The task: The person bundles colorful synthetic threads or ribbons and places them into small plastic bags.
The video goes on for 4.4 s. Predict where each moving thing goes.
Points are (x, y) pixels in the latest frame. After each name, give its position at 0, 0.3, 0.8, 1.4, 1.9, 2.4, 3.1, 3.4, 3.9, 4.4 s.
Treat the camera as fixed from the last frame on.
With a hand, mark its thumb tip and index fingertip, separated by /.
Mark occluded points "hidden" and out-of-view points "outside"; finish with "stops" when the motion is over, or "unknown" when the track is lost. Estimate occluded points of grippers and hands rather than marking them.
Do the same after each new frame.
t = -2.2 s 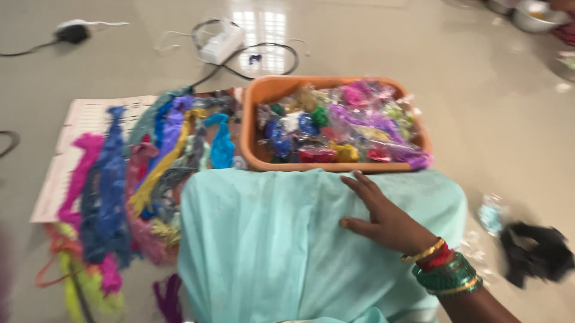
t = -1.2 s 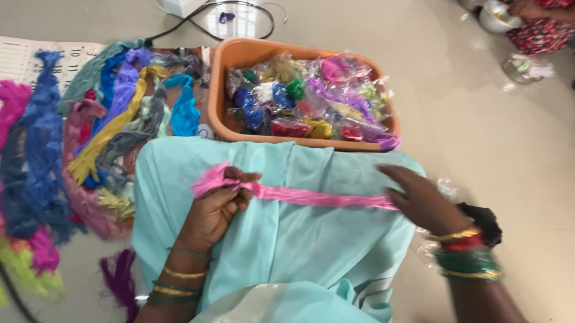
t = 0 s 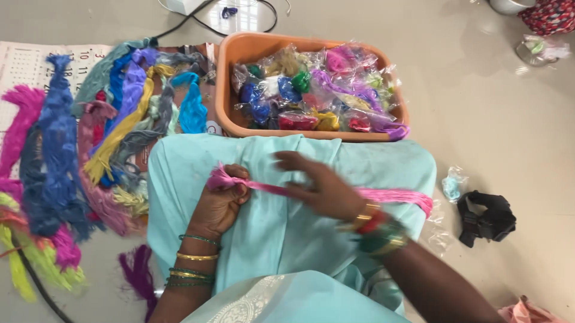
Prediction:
light pink thread bundle: (292, 192) (296, 176) (317, 191) (311, 176) (319, 192) (298, 169) (309, 206) (332, 200) (319, 183) (312, 192)
left hand: (242, 187)/(240, 177) (228, 183)/(229, 175) (237, 184)/(235, 175) (222, 177)/(222, 173) (231, 179)/(232, 172) (228, 182)/(228, 176) (218, 180)/(219, 176) (223, 176)/(222, 170) (228, 177)/(227, 174) (233, 180)/(234, 173)
right hand: (285, 189)/(276, 157) (311, 176)/(308, 173) (425, 182)/(415, 173) (391, 176)/(376, 158) (430, 183)/(425, 162) (317, 167)/(302, 162) (459, 202)/(454, 188) (264, 200)/(248, 164) (473, 193)/(455, 186) (314, 177)/(300, 155)

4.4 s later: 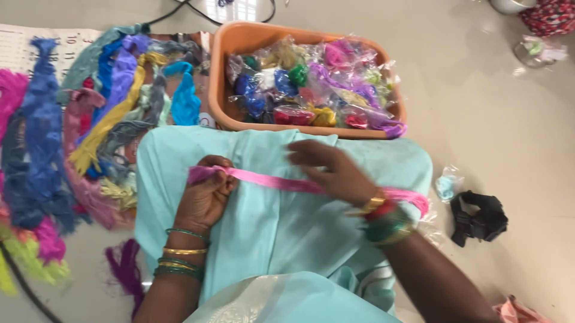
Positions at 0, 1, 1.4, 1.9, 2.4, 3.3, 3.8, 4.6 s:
light pink thread bundle: (301, 186) (304, 190) (320, 188) (309, 182) (298, 186) (302, 191) (253, 174) (301, 196)
left hand: (220, 172)/(221, 165) (214, 170)/(216, 166) (219, 172)/(218, 168) (209, 169)/(208, 168) (215, 169)/(217, 164) (214, 172)/(215, 169) (205, 173)/(209, 168) (208, 174)/(208, 167)
right hand: (304, 170)/(290, 147) (407, 172)/(398, 152) (257, 179)/(242, 152) (462, 204)/(450, 177) (296, 173)/(279, 149) (484, 215)/(480, 210) (266, 175)/(252, 163) (445, 156)/(442, 137)

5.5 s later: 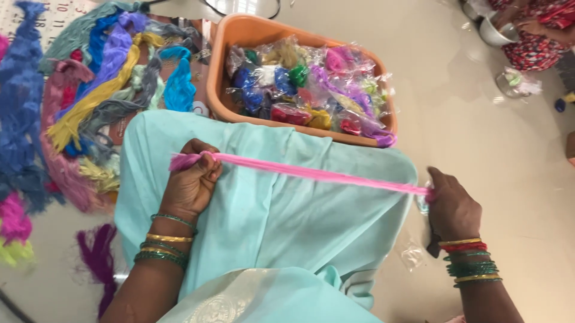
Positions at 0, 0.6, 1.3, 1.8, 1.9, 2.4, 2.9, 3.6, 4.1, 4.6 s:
light pink thread bundle: (301, 172) (296, 179) (291, 190) (290, 183) (291, 184) (304, 177) (318, 180) (301, 182) (275, 176) (287, 190)
left hand: (208, 154)/(205, 152) (205, 155)/(207, 153) (224, 174)/(224, 168) (179, 155)/(188, 149) (179, 154)/(188, 149) (207, 157)/(208, 155) (203, 158)/(205, 150) (199, 156)/(199, 153) (190, 161)/(198, 153) (179, 155)/(182, 151)
right hand: (432, 190)/(427, 169) (320, 162)/(309, 149) (337, 200)/(323, 187) (313, 194)/(308, 172) (317, 195)/(311, 183) (445, 206)/(437, 177) (262, 181)/(257, 145) (470, 220)/(463, 212) (285, 192)/(287, 155) (460, 215)/(456, 209)

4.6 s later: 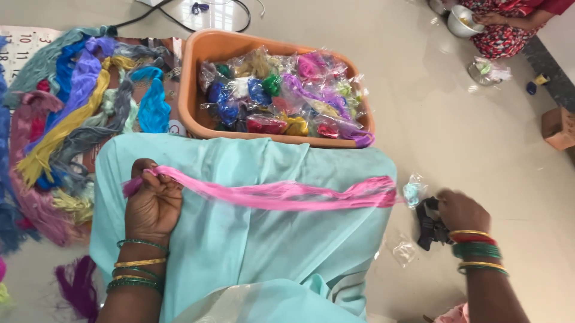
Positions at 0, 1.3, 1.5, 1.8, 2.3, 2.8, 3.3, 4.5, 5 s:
light pink thread bundle: (265, 196) (285, 188) (306, 187) (285, 171) (284, 187) (265, 171) (273, 194) hidden hidden
left hand: (147, 173)/(151, 168) (201, 187)/(198, 180) (203, 190)/(201, 182) (182, 181)/(181, 172) (185, 178)/(186, 172) (176, 173)/(181, 169) (185, 173)/(186, 170) unknown
right hand: (443, 201)/(439, 196) (406, 164)/(395, 151) (255, 206)/(256, 153) (341, 168)/(335, 155) (415, 172)/(404, 157) (278, 178)/(280, 173) (337, 202)/(324, 200) (298, 141)/(298, 101) (306, 80)/(301, 45)

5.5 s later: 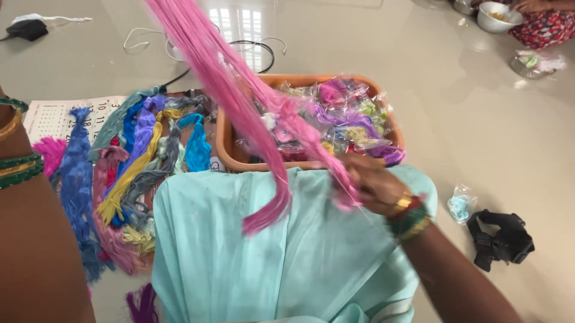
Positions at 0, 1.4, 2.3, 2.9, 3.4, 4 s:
light pink thread bundle: (247, 99) hidden (241, 159) (235, 211) (243, 181) (254, 146)
right hand: (349, 175)/(334, 173) (462, 192)/(449, 175) (428, 210)/(414, 207) (443, 217)/(434, 209) (297, 205)/(289, 184) (453, 198)/(430, 168)

